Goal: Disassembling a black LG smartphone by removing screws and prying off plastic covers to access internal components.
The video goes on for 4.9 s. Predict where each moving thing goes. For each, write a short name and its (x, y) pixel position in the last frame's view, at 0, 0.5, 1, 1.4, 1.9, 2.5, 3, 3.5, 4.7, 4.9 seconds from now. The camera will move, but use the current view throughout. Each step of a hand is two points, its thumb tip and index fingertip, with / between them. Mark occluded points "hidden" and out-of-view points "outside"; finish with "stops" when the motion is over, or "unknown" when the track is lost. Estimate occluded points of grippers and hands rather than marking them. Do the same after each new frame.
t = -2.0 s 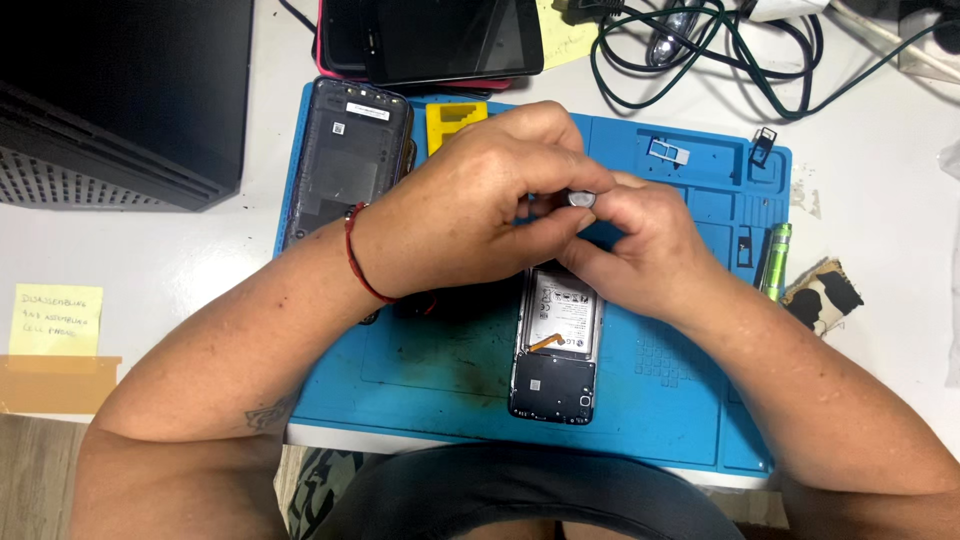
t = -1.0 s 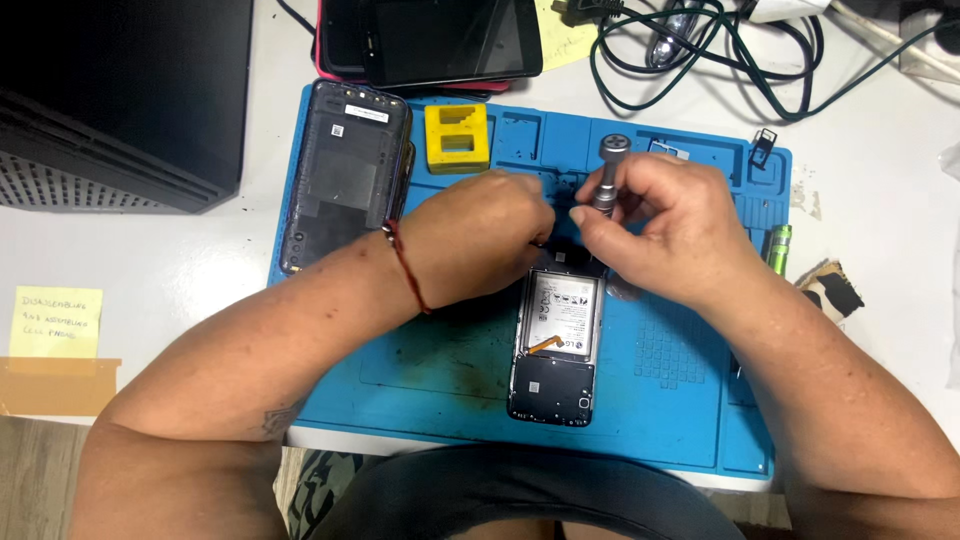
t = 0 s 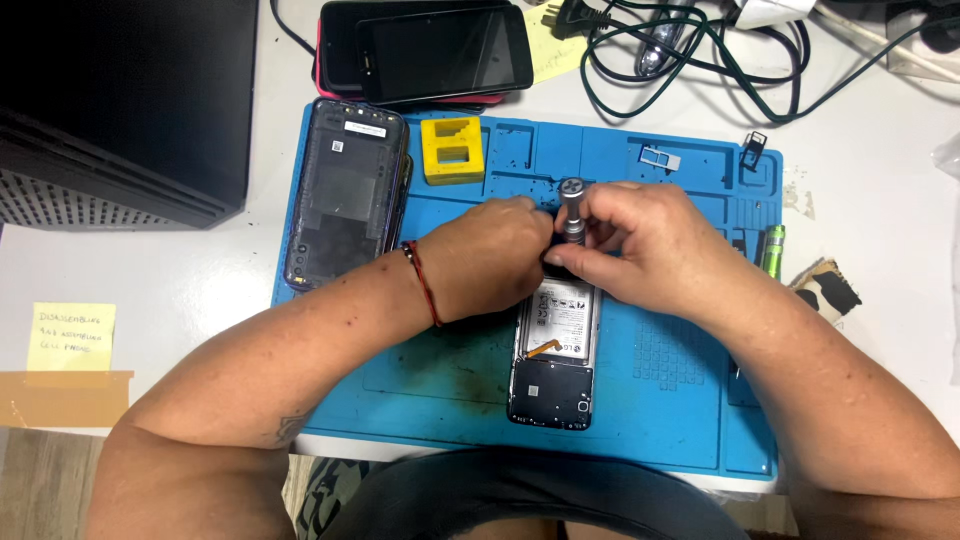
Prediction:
silver precision screwdriver: (573, 222) (584, 209) (564, 239) (561, 244) (555, 240) (562, 239) hidden hidden (557, 234) (564, 236)
left hand: (533, 260)/(534, 252) (509, 206)/(516, 211) (520, 236)/(522, 243) (525, 238)/(526, 244) (585, 266)/(578, 253) (561, 254)/(579, 243) (570, 239)/(569, 229) (577, 249)/(585, 231) (582, 246)/(577, 242) (582, 249)/(599, 236)
right hand: (561, 249)/(572, 231) (550, 243)/(555, 215) (532, 261)/(535, 234) (525, 264)/(529, 243) (532, 272)/(531, 250) (545, 263)/(560, 244) (539, 258)/(561, 168) (566, 248)/(577, 171) (584, 223)/(606, 122) (549, 287)/(544, 244)

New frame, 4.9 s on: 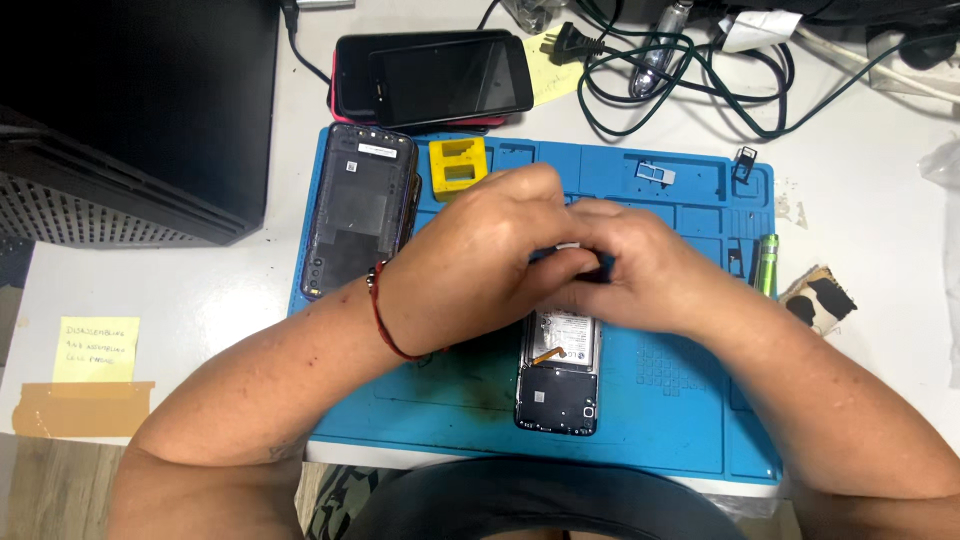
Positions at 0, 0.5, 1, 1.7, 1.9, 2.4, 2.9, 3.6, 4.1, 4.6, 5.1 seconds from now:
silver precision screwdriver: (567, 247) (573, 256) (582, 253) (596, 239) (606, 234) (605, 216) (596, 205) (603, 213) (596, 245) (581, 258) (576, 263)
left hand: (584, 258)/(600, 246) (523, 284)/(539, 249) (538, 284)/(529, 278) (535, 254)/(529, 263) (520, 242)/(518, 253) (519, 260)/(521, 260) (524, 259)/(532, 256) (533, 248)/(561, 222) (526, 245)/(538, 244) (529, 258)/(541, 265) (591, 249)/(594, 227)
right hand: (553, 297)/(548, 255) (548, 276)/(545, 250) (555, 273)/(548, 247) (566, 258)/(560, 231) (569, 255)/(569, 226) (571, 251)/(574, 222) (571, 230)/(575, 202) (570, 236)/(577, 211) (568, 268)/(565, 246) (556, 276)/(552, 259) (543, 292)/(553, 258)

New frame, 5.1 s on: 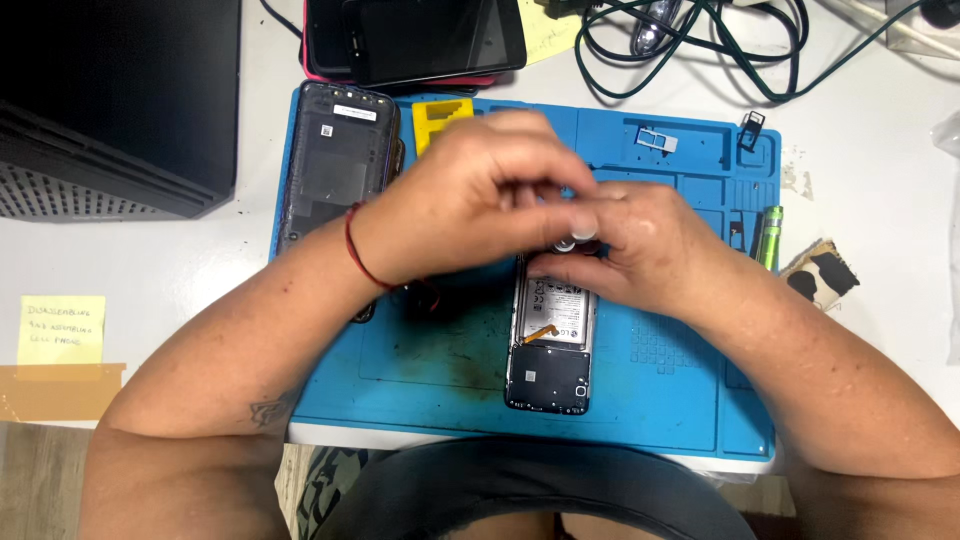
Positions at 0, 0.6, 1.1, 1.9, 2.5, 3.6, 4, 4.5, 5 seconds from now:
silver precision screwdriver: (571, 237) hidden hidden hidden (585, 228) (625, 195) (620, 200) (626, 206) (620, 234)
left hand: (589, 222)/(592, 197) (580, 243)/(568, 251) (594, 232)/(592, 218) (603, 244)/(608, 214) (601, 242)/(623, 213) (536, 235)/(537, 254) (543, 240)/(544, 253) (544, 240)/(547, 256) (492, 201)/(510, 210)
right hand: (536, 267)/(547, 231) (537, 254)/(564, 207) (557, 250)/(574, 99) (568, 282)/(580, 89) (569, 250)/(552, 220) (597, 229)/(606, 198) (593, 237)/(600, 201) (599, 243)/(607, 207) (602, 255)/(597, 231)

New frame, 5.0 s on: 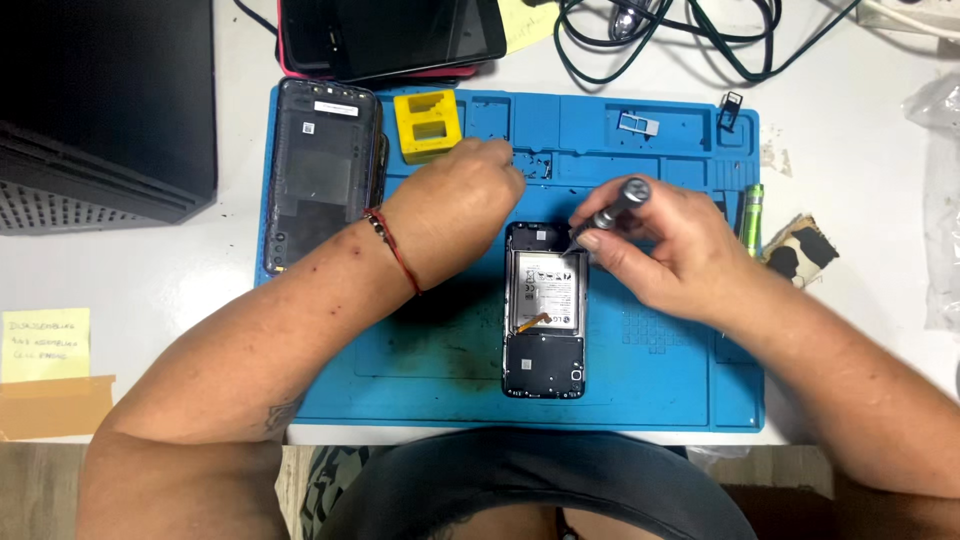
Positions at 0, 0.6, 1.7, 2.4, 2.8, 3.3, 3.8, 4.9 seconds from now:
silver precision screwdriver: (605, 219) (607, 227) hidden hidden hidden hidden (627, 228) (666, 185)
left hand: (477, 193)/(496, 202) (516, 229)/(517, 234) (617, 264)/(629, 240) (615, 240)/(617, 211) (615, 238)/(619, 204) (609, 237)/(616, 213) (609, 219)/(626, 166) (506, 201)/(502, 213)
right hand: (588, 240)/(582, 217) (581, 239)/(587, 218) (570, 259)/(598, 150) (563, 246)/(661, 103) (623, 167)/(770, 39) (572, 274)/(592, 167) (588, 236)/(593, 220) (633, 215)/(636, 188)

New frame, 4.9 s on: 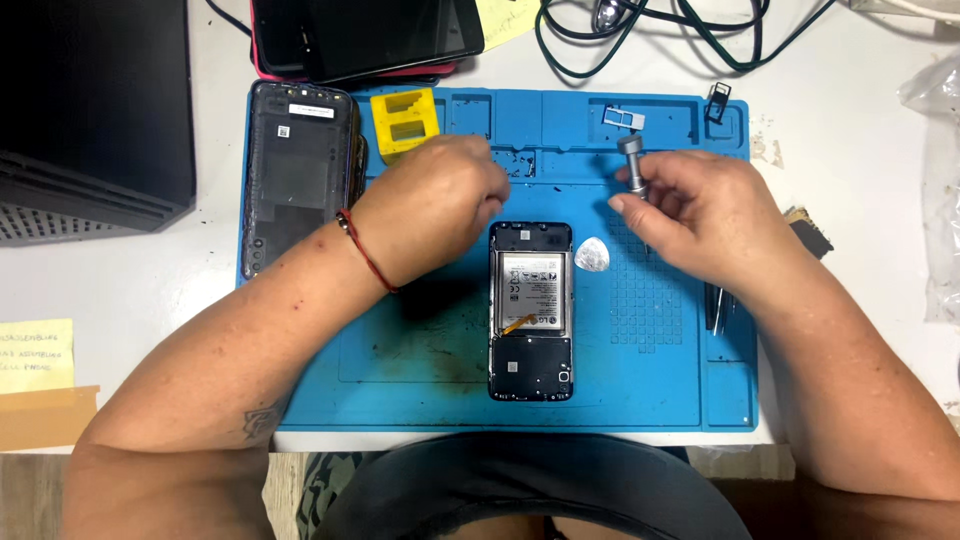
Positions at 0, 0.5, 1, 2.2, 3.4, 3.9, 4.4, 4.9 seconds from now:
silver precision screwdriver: (638, 180) (621, 215) (578, 217) stops
translucent plastic pry pick: (593, 255) (593, 255) (589, 250) (590, 236) (547, 260) (541, 263) stops
left hand: (491, 198)/(487, 211) (508, 252)/(509, 225) (510, 256)/(515, 222) (512, 261)/(514, 227) (511, 267)/(509, 230) stops
right hand: (619, 209)/(622, 182) (616, 224)/(613, 192) (597, 274)/(589, 222) (605, 246)/(604, 238) (556, 264)/(560, 266) (552, 261)/(556, 263) (549, 262)/(563, 278) (544, 278)/(562, 288)

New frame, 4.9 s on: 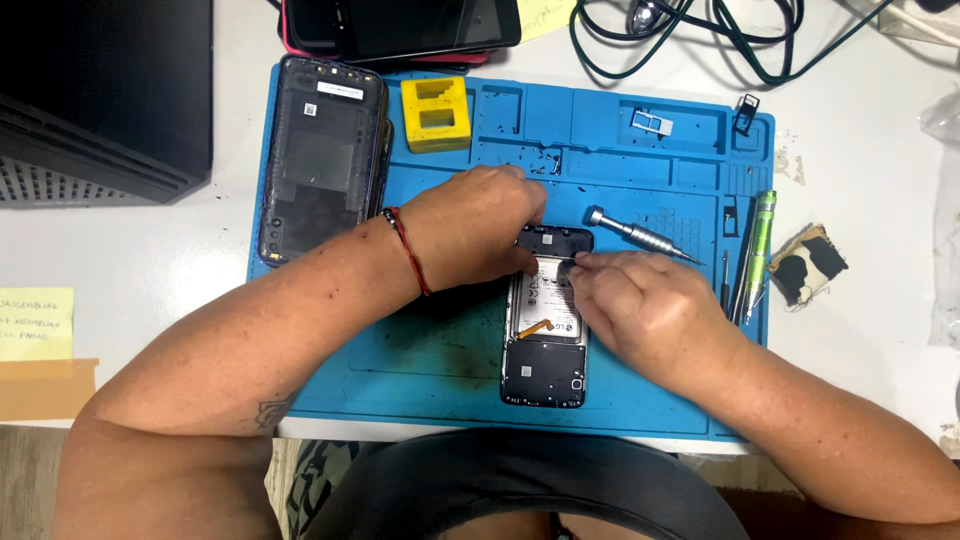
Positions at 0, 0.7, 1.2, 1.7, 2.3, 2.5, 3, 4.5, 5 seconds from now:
translucent plastic pry pick: (569, 268) (570, 261) (567, 259) (568, 259) (562, 264) (561, 268) (615, 228) (572, 262) (570, 262)
left hand: (529, 263)/(526, 225) (529, 264)/(525, 225) (519, 266)/(525, 226) (503, 241)/(517, 223) (516, 251)/(520, 227) (517, 250)/(518, 228) (517, 251)/(520, 229) (513, 249)/(483, 245) (506, 260)/(502, 231)
right hand: (567, 278)/(585, 289) (586, 256)/(593, 259) (579, 256)/(584, 262) (582, 255)/(587, 257) (573, 260)/(584, 275) (563, 278)/(573, 288) (620, 224)/(619, 229) (582, 256)/(580, 260) (580, 263)/(582, 263)

